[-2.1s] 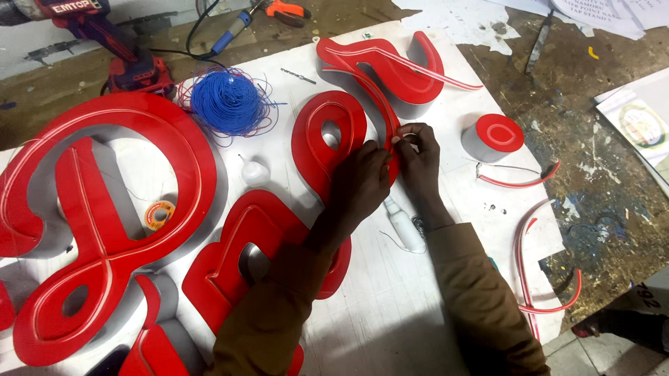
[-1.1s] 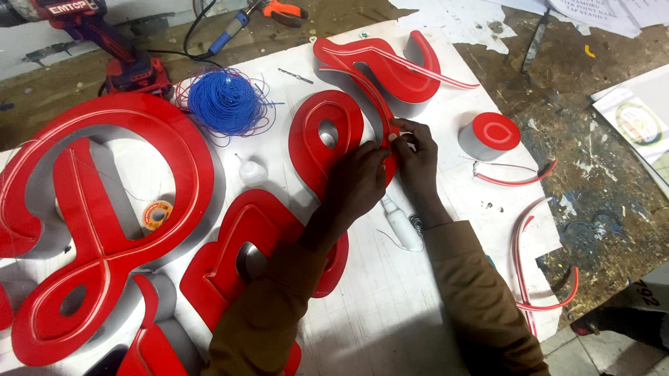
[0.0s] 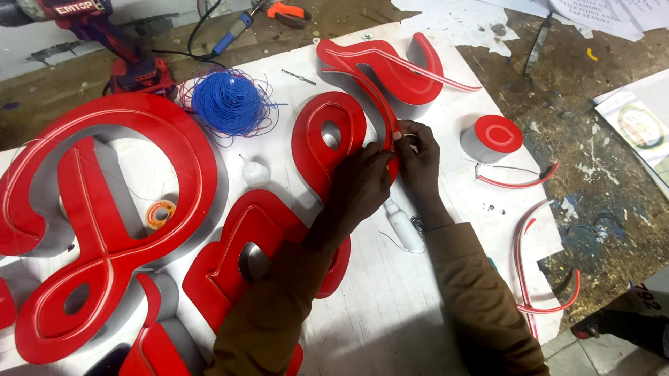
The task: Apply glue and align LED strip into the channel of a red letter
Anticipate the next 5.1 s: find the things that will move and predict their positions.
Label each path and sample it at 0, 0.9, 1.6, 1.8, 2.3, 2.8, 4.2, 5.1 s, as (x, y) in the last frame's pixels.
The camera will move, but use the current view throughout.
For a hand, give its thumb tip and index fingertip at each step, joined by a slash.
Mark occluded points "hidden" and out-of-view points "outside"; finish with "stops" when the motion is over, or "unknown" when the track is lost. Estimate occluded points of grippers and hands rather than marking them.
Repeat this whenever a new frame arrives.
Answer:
red joined script letters "iner": (284, 227) (284, 227) (284, 227) (284, 227) (294, 246) (285, 260) (173, 315) (113, 359)
long red and white LED strip: (386, 115) (388, 118) (384, 123) (381, 122) (374, 140) stops
left hand: (384, 164)/(391, 156) (389, 168)/(391, 156) (362, 252)/(362, 220) (339, 325)/(340, 278) outside/(274, 338) outside/(249, 366) outside/(136, 362) (270, 334)/(266, 301)
right hand: (396, 132)/(399, 124) (398, 132)/(396, 121) (397, 135)/(384, 124) (396, 134)/(384, 125) (378, 158)/(384, 126) (374, 177)/(373, 156) (306, 286)/(308, 251) (305, 292)/(307, 245)

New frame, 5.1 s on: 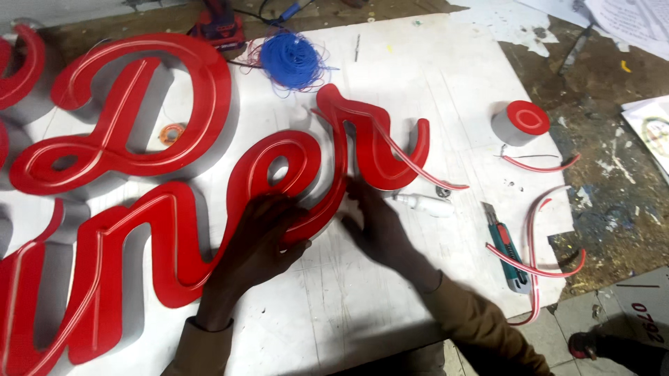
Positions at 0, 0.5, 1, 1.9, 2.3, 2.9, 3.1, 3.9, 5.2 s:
translucent glue bottle with long nozzle: (298, 117) (298, 117) (298, 117) (298, 117) (298, 117) (298, 117) (298, 117) (298, 117) (352, 113)
long red and white LED strip: (341, 162) (315, 153) (307, 148) (288, 135) (280, 131) (272, 130) (273, 126) (289, 134) (329, 126)
left hand: (308, 243)/(308, 216) (319, 207)/(325, 206) (327, 203)/(329, 203) (331, 187)/(331, 177) (331, 190)/(329, 179) (332, 188)/(330, 180) (331, 186)/(330, 184) (338, 187)/(334, 185) (330, 107)/(339, 92)
right hand: (341, 215)/(348, 176) (335, 168)/(334, 145) (344, 155)/(343, 140) (347, 142)/(342, 124) (348, 160)/(341, 152) (354, 162)/(343, 147) (353, 162)/(344, 144) (325, 143)/(325, 119) (341, 117)/(354, 104)

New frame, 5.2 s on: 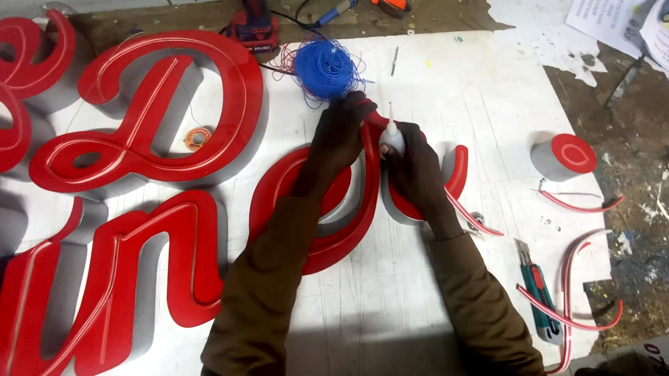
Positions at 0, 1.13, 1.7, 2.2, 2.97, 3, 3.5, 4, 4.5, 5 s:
translucent glue bottle with long nozzle: (392, 139) (407, 129) (428, 134) (399, 162) (394, 168) (393, 169) (393, 168) (393, 169) (393, 169) (397, 164)
long red and white LED strip: (372, 157) (366, 167) (361, 186) (355, 188) stops
left hand: (363, 124)/(374, 110) (360, 148)/(358, 144) (345, 161)/(331, 157) (332, 162)/(322, 161) stops
right hand: (380, 141)/(393, 128) (404, 130)/(412, 111) (433, 128)/(424, 133) (390, 161)/(390, 161) (388, 171)/(384, 165) (388, 171)/(383, 165) (387, 171)/(383, 166) (387, 171)/(384, 166) (388, 170)/(387, 169) (393, 163)/(392, 166)

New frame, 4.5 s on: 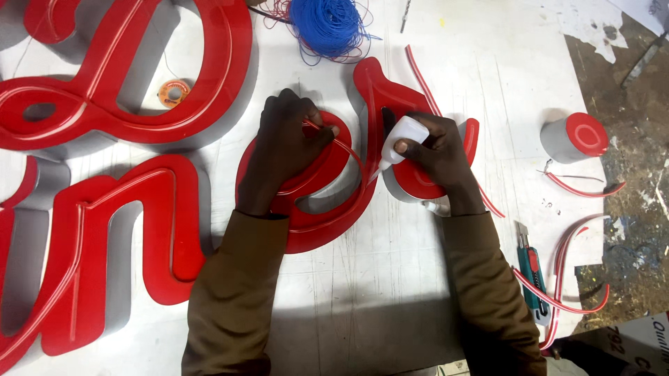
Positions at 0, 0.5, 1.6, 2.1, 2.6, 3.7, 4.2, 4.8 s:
translucent glue bottle with long nozzle: (402, 141) (407, 136) (417, 124) (423, 117) (425, 114) (427, 106) (424, 106) (416, 108)
right hand: (396, 142)/(393, 140) (402, 134)/(399, 137) (416, 117)/(410, 118) (421, 112)/(416, 115) (423, 108)/(419, 111) (422, 107)/(425, 101) (415, 108)/(422, 99) (403, 111)/(413, 94)

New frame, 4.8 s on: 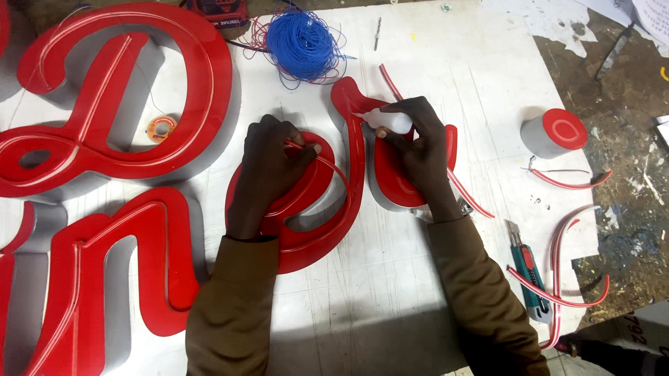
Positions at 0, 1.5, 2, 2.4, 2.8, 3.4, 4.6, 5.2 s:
translucent glue bottle with long nozzle: (389, 121) (375, 112) (375, 112) (373, 112) (374, 112) (378, 111) (393, 106) (397, 105)
left hand: (314, 147)/(302, 143) (313, 147)/(300, 146) (314, 147)/(301, 145) (314, 146)/(302, 145) (315, 147)/(302, 146) (315, 147)/(302, 144) (315, 147)/(300, 130) (316, 147)/(300, 126)
right hand: (377, 125)/(384, 108) (362, 119)/(369, 99) (363, 118)/(369, 98) (363, 119)/(366, 98) (363, 121)/(367, 100) (365, 118)/(372, 99) (385, 107)/(397, 97) (393, 105)/(403, 97)

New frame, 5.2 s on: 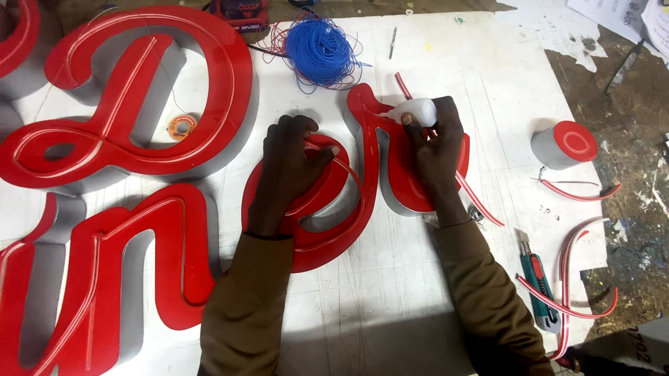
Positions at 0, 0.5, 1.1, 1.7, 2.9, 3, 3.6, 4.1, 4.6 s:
translucent glue bottle with long nozzle: (413, 112) (419, 110) (452, 102) (479, 97) (479, 118) stops
long red and white LED strip: (352, 174) (352, 174) (353, 174) (354, 174) (354, 165) (356, 161) (362, 159) (374, 163) (379, 166)
left hand: (332, 150)/(317, 130) (334, 148)/(317, 130) (333, 146)/(318, 129) (333, 146)/(317, 129) (322, 137)/(317, 124) (320, 135)/(321, 123) (305, 159)/(300, 136) (308, 186)/(309, 161) (314, 193)/(322, 184)
right hand: (409, 112)/(419, 104) (412, 108)/(424, 105) (452, 96)/(450, 102) (461, 102)/(482, 83) (406, 127)/(391, 114) (363, 146)/(349, 131) (361, 148)/(357, 134) (372, 151)/(367, 134) (382, 150)/(377, 125)

